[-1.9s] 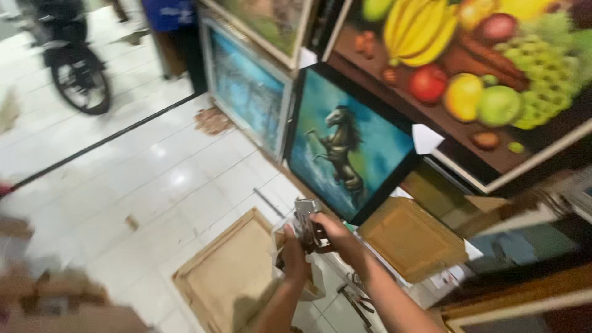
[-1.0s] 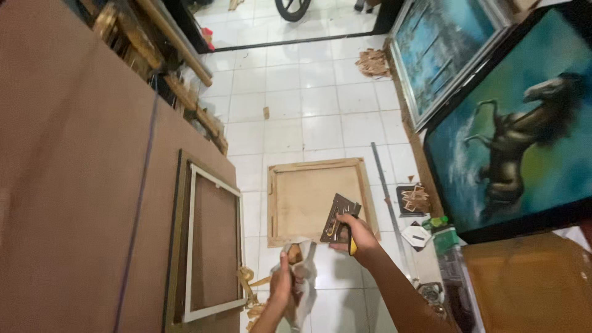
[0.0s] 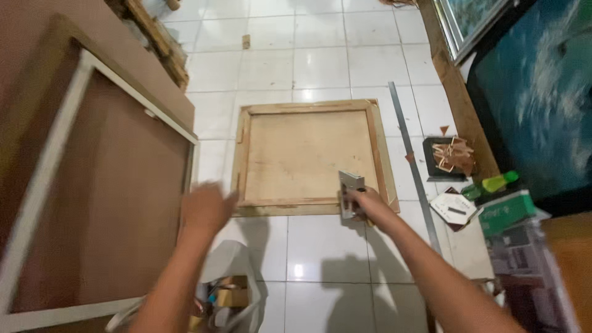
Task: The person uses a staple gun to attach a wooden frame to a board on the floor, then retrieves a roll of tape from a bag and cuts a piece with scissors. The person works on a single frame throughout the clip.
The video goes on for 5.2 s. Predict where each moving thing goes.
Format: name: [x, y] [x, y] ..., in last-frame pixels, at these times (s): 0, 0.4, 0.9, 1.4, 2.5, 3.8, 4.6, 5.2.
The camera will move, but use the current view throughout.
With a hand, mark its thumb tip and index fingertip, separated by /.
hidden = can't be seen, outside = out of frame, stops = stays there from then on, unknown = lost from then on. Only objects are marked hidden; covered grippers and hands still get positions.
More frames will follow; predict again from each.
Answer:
silver staple gun: [352, 194] [378, 209] [371, 201] [363, 204] [361, 206] [361, 207] [384, 201] [373, 190]
left hand: [237, 193]/[218, 192] [281, 244]/[284, 229] [290, 231]/[292, 205] [292, 228]/[300, 209] [297, 231]/[314, 214] [297, 232]/[313, 213] [263, 221]/[276, 210] [244, 225]/[258, 207]
right hand: [344, 196]/[346, 199] [374, 215]/[377, 207] [365, 214]/[377, 205] [365, 208]/[376, 210] [362, 213]/[371, 210] [361, 213]/[371, 212] [381, 203]/[384, 204] [372, 197]/[379, 200]

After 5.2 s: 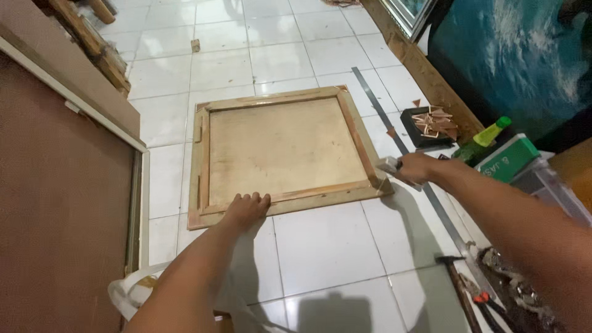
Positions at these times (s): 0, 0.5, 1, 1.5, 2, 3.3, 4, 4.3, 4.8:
silver staple gun: [394, 168] [337, 193] [325, 195] [325, 194] [343, 187] [353, 188] stops
left hand: [250, 219]/[264, 199] [266, 219]/[276, 197] stops
right hand: [395, 175]/[401, 180] [341, 200]/[344, 191] [326, 202]/[331, 193] [328, 202]/[335, 197] [345, 194]/[353, 189] [356, 194]/[364, 191] [357, 193]/[366, 191] [356, 194]/[365, 193] [353, 198]/[363, 194]

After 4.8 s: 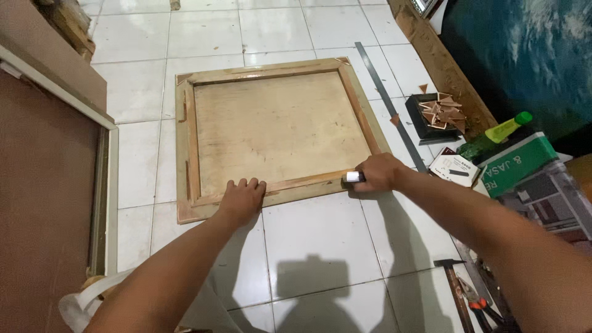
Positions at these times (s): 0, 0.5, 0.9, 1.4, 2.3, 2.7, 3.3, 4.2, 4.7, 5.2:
silver staple gun: [354, 178] [379, 164] [337, 172] [311, 177] [310, 182] [327, 170] [295, 184] [287, 189] [304, 188] [241, 202]
wooden frame with backing board: [276, 132] [277, 131] [287, 126] [284, 124] [284, 124] [284, 128] [292, 121] stops
left hand: [258, 207]/[261, 187] [220, 211]/[224, 192] [250, 208]/[249, 191] [251, 210]/[266, 190] [250, 215]/[264, 191] [228, 220]/[233, 198] [252, 217]/[266, 194] [252, 219]/[266, 196] [208, 227]/[217, 202] [215, 230]/[235, 202]
right hand: [355, 187]/[365, 183] [382, 172]/[388, 171] [339, 179]/[347, 176] [316, 184]/[324, 179] [316, 189]/[324, 184] [334, 176]/[338, 173] [303, 190]/[310, 185] [294, 195]/[303, 188] [307, 190]/[323, 187] [242, 210]/[266, 204]

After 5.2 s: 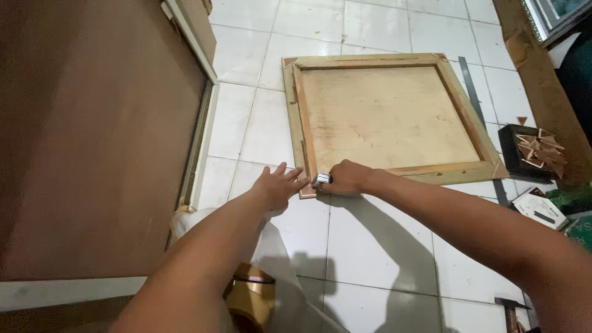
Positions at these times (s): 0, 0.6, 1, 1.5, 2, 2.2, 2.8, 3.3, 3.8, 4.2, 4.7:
silver staple gun: [323, 179] [324, 182] [324, 183] [393, 234] [403, 240] [403, 240] [403, 240] [401, 234] [368, 173] [345, 163] [248, 309]
wooden frame with backing board: [385, 118] [385, 118] [385, 118] [382, 119] [375, 115] [351, 112] [331, 108] [338, 101] stops
left hand: [282, 200]/[305, 180] [284, 203]/[305, 180] [285, 201]/[307, 179] [293, 151]/[291, 156] [306, 117]/[300, 132] [295, 139]/[294, 157] [325, 184]/[331, 189] [386, 227]/[361, 219] [349, 185]/[348, 171] [335, 179]/[335, 165] [249, 308]/[253, 278]
right hand: [317, 188]/[337, 190] [323, 190]/[341, 189] [319, 192]/[334, 191] [389, 261]/[391, 232] [414, 168]/[407, 173] [412, 149]/[399, 160] [408, 143]/[415, 143] [413, 247]/[404, 219] [395, 150]/[393, 153] [367, 132]/[363, 141] [245, 132]/[245, 141]

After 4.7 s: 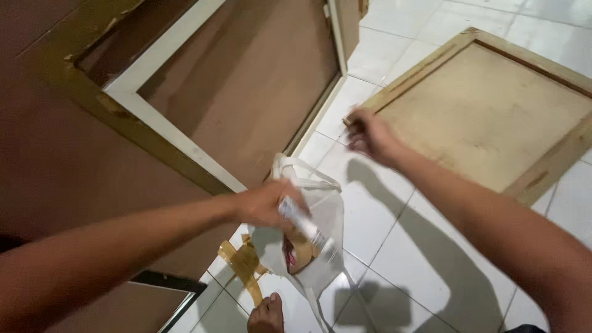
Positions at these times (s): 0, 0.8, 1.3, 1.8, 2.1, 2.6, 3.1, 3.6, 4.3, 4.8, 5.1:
silver staple gun: [300, 220] [262, 276] [270, 261] [272, 258] [268, 262] [271, 264] [266, 258] [272, 256] [269, 255] [271, 254] [267, 246]
white tote bag of supplies: [305, 231] [298, 244] [303, 233] stops
left hand: [301, 228]/[311, 213] [261, 279]/[257, 272] [277, 259]/[275, 256] [272, 253]/[276, 248] [269, 257]/[267, 251] [269, 263]/[277, 253] [264, 258]/[269, 249] [272, 253]/[278, 246] [270, 253]/[274, 246] [267, 254]/[270, 246] [270, 249]/[272, 244]
right hand: [350, 115]/[348, 122] [304, 204]/[308, 205] [319, 200]/[322, 202] [323, 202]/[325, 205] [313, 211]/[318, 210] [331, 213]/[331, 207] [333, 202]/[319, 198] [332, 207]/[336, 201] [312, 184]/[317, 182] [305, 191]/[315, 187] [311, 210]/[311, 207]

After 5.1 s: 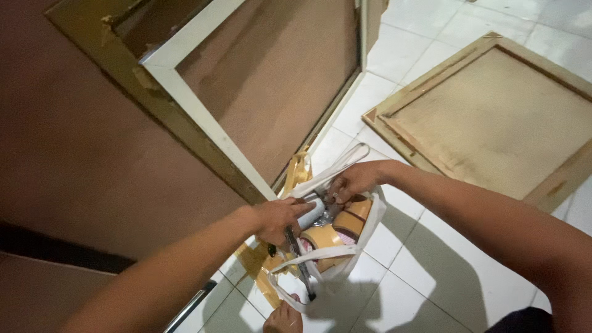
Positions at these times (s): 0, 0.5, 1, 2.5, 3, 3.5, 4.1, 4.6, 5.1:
silver staple gun: [290, 245] [439, 132] [530, 171] [551, 193] [544, 213] [511, 253] [546, 237] [551, 250] [546, 248]
wooden frame with backing board: [483, 130] [483, 130] [483, 130] [483, 130] [483, 130] [483, 130] [495, 131] [511, 129] [511, 129]
small strip of staples: hidden [509, 89] [574, 155] hidden hidden hidden hidden hidden hidden
left hand: [291, 248]/[292, 242] [417, 136]/[435, 123] [535, 189]/[542, 176] [534, 193]/[536, 183] [538, 207]/[532, 200] [523, 231]/[506, 244] [471, 223]/[480, 206] [483, 227]/[491, 210] [482, 226]/[491, 209]
right hand: [333, 209]/[332, 206] [505, 99]/[510, 86] [577, 164]/[575, 150] outside/[573, 183] outside/[583, 201] [513, 275]/[525, 251] [540, 246]/[547, 251] [549, 259]/[560, 262] [542, 255]/[556, 266]

